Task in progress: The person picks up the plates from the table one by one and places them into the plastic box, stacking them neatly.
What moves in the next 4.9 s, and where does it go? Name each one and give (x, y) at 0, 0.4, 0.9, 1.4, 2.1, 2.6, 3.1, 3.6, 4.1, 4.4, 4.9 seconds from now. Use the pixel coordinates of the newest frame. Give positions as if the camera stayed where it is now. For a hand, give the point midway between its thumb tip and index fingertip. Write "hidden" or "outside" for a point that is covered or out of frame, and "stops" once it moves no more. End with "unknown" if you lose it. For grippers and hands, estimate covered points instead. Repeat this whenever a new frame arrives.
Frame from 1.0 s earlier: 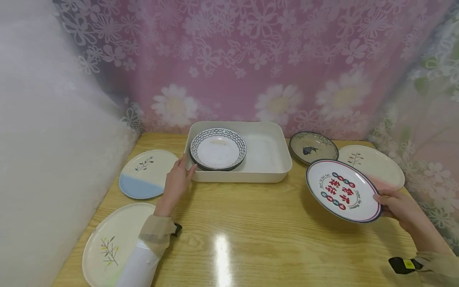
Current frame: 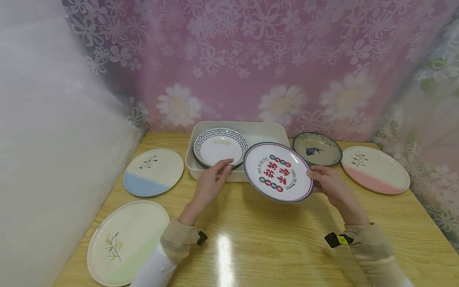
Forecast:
white plate with red Chinese characters: (279, 172) (263, 180) (260, 184) (258, 179) (237, 149) (219, 142) (219, 148) (219, 150) (218, 151) (219, 150) (221, 149)
left hand: (237, 164) (239, 173) (235, 177) (232, 173) (213, 152) (200, 144) (202, 148) (204, 150) (206, 154) (206, 157) (205, 152)
right hand: (309, 171) (294, 174) (291, 177) (291, 170) (298, 163) stops

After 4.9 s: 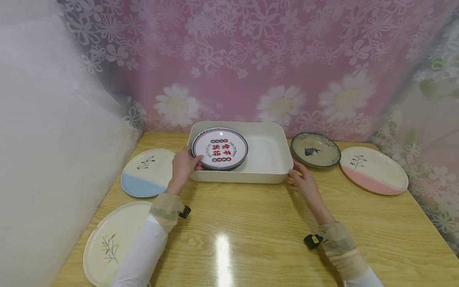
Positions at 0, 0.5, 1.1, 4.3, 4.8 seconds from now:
right hand: (296, 164) (296, 164) (306, 162) unknown

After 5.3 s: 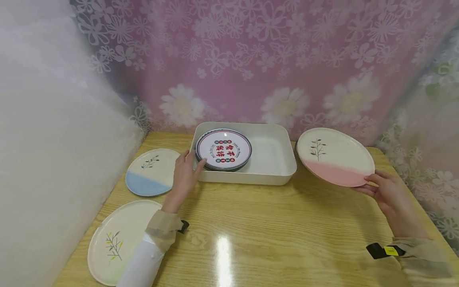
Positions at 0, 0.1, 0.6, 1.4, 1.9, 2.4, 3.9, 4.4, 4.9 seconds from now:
cream and pink plate: (336, 157) (326, 159) (291, 167) (265, 191) (261, 195) (257, 188) (221, 147) stops
left hand: (205, 155) (210, 155) (236, 161) (239, 183) (234, 186) (229, 178) (203, 150) stops
right hand: (368, 170) (360, 169) (327, 172) (301, 188) (297, 192) (297, 184) (295, 163) unknown

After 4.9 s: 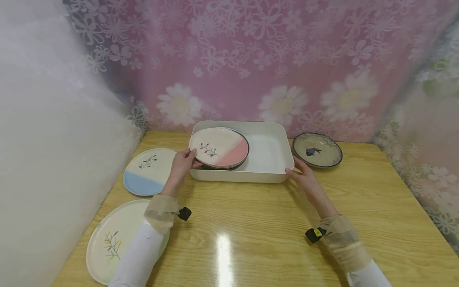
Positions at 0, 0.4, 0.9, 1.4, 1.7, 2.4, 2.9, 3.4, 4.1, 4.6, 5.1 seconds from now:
blue-rimmed dish with fish design: (317, 150) (317, 150) (317, 150) (317, 150) (317, 150) (317, 150) (317, 150) (317, 151) (323, 156) (319, 149) (291, 151)
left hand: (203, 149) (205, 158) (206, 153) (198, 147) (195, 145) (197, 156) (196, 159) (196, 158) (196, 158) (196, 157) (222, 158)

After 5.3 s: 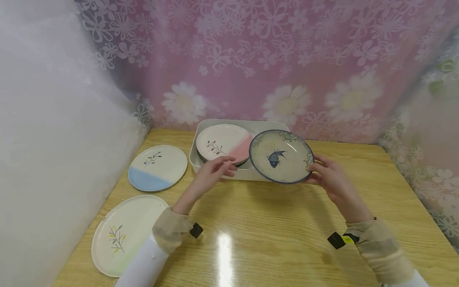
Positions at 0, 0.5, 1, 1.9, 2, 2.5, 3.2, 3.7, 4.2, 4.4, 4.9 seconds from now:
blue-rimmed dish with fish design: (282, 156) (262, 177) (260, 180) (241, 145) (237, 141) (226, 139) stops
left hand: (238, 160) (242, 175) (240, 179) (224, 152) (221, 149) (213, 146) (213, 147) (213, 149) (209, 143) (201, 140) (166, 154)
right hand: (312, 159) (294, 174) (290, 177) (298, 152) (300, 153) (297, 159) stops

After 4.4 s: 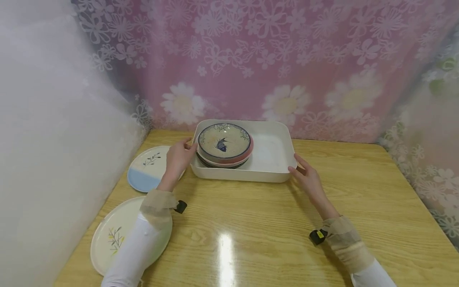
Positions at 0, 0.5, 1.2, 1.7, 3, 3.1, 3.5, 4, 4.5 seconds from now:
cream and green plate: (120, 235) (120, 235) (120, 235) (120, 235) (141, 225) (143, 224) (151, 227) (168, 210) (218, 195)
left hand: (199, 141) (165, 156) (120, 201) (118, 212) (118, 213) (119, 213) (126, 216) (149, 196) (191, 178)
right hand: (297, 160) (297, 160) (296, 160) (296, 159) (297, 160) (297, 160) (297, 160) (295, 160) (280, 168)

